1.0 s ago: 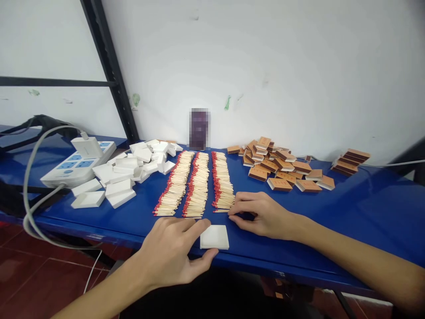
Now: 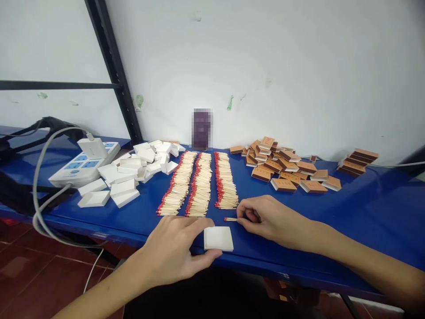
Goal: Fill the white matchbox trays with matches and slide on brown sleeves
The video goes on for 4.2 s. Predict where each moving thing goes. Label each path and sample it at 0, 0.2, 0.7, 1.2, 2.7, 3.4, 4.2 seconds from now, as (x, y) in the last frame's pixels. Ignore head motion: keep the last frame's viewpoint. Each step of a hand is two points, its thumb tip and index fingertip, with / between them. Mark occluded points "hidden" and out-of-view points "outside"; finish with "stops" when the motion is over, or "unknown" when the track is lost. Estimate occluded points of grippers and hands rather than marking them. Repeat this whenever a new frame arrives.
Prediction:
small bunch of red-tipped matches: (231, 219) (228, 214) (219, 241) (216, 244) (220, 244) hidden hidden
small bunch of red-tipped matches: hidden hidden hidden hidden (226, 213) (218, 237) hidden
right hand: (240, 220)/(245, 225) (238, 217)/(240, 221) (237, 215)/(238, 219) (224, 239)/(234, 225) (233, 214)/(234, 218) (227, 235)/(227, 232) (233, 214)/(234, 217)

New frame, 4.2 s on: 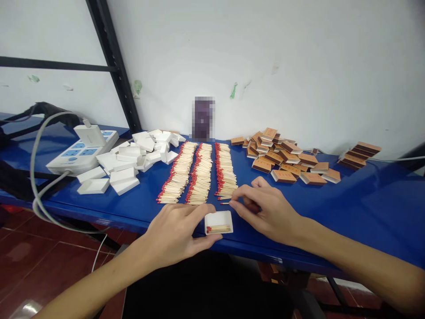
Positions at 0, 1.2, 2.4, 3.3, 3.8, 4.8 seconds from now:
right hand: (233, 203)/(233, 206) (232, 202)/(227, 201) (231, 195)/(230, 197) (234, 200)/(234, 201) (238, 206)/(241, 209) (238, 205)/(236, 208)

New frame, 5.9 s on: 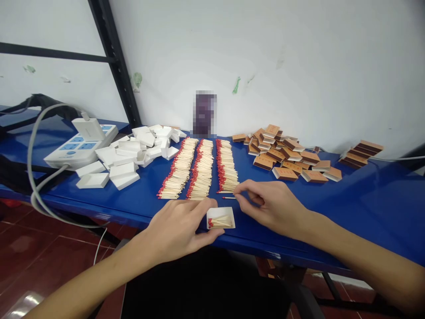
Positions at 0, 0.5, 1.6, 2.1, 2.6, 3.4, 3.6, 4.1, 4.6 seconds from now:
small bunch of red-tipped matches: hidden hidden hidden hidden (226, 195) (226, 198) (228, 198) (218, 219) hidden
left hand: (220, 229)/(213, 210) (219, 238)/(208, 223) (216, 223)/(216, 200) (217, 227)/(217, 206) (217, 227)/(217, 205) (217, 227)/(217, 205) (218, 228)/(219, 205) (217, 229)/(218, 205) (218, 230)/(218, 209)
right hand: (237, 197)/(235, 199) (231, 197)/(230, 199) (226, 214)/(225, 215) (233, 191)/(230, 192) (235, 196)/(235, 198) (237, 201)/(237, 203) (239, 201)/(240, 203) (225, 216)/(223, 214) (234, 196)/(232, 197)

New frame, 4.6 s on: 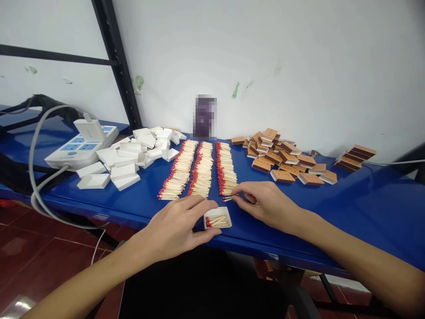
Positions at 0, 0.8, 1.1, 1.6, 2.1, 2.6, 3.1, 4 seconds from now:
small bunch of red-tipped matches: hidden hidden hidden (227, 197) (227, 196) (226, 200) (216, 214) hidden
left hand: (218, 231)/(218, 210) (218, 228)/(215, 209) (218, 223)/(217, 208) (216, 223)/(220, 204) (216, 225)/(219, 204) (217, 225)/(218, 201) (219, 225)/(217, 206) (218, 225)/(217, 205)
right hand: (234, 197)/(232, 199) (225, 210)/(226, 214) (235, 195)/(233, 195) (235, 197)/(235, 200) (236, 197)/(237, 200) (233, 203)/(235, 205) (227, 215)/(226, 217) (235, 196)/(230, 195)

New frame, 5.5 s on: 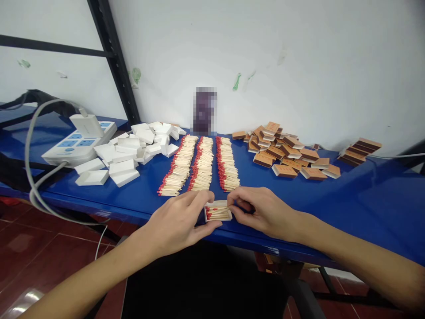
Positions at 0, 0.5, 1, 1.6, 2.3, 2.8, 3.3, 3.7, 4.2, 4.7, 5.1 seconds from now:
left hand: (219, 221)/(212, 205) (219, 221)/(224, 205) (220, 224)/(224, 206) (221, 223)/(223, 202) (221, 224)/(221, 205) (219, 226)/(217, 219) (217, 223)/(230, 214) (219, 225)/(221, 214) (219, 226)/(223, 210) (222, 225)/(212, 214) (221, 225)/(210, 214)
right hand: (233, 209)/(234, 211) (237, 195)/(240, 198) (239, 192)/(239, 195) (238, 195)/(239, 199) (233, 203)/(233, 206) (237, 197)/(237, 199) (237, 197)/(240, 200) (235, 191)/(233, 193) (234, 192)/(233, 195) (237, 194)/(238, 197) (237, 196)/(237, 196)

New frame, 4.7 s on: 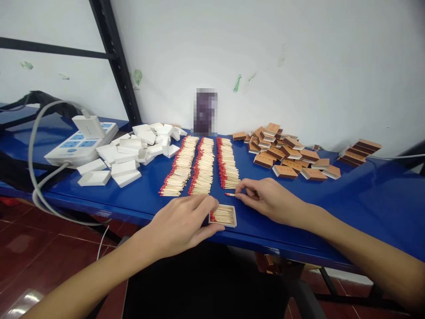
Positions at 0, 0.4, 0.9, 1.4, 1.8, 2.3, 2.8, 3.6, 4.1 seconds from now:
small bunch of red-tipped matches: hidden hidden hidden hidden (229, 189) (232, 198) (231, 195) (230, 197) (221, 210)
left hand: (223, 225)/(213, 214) (222, 225)/(211, 215) (219, 221)/(211, 207) (223, 221)/(221, 196) (223, 223)/(220, 200) (222, 223)/(222, 200) (222, 223)/(222, 200) (222, 222)/(220, 206) (222, 222)/(214, 208)
right hand: (238, 195)/(239, 198) (238, 197)/(238, 197) (240, 194)/(241, 197) (237, 194)/(234, 194) (236, 189)/(234, 192) (237, 197)/(241, 202) (236, 195)/(239, 196) (235, 198)/(234, 199) (230, 210)/(232, 212)

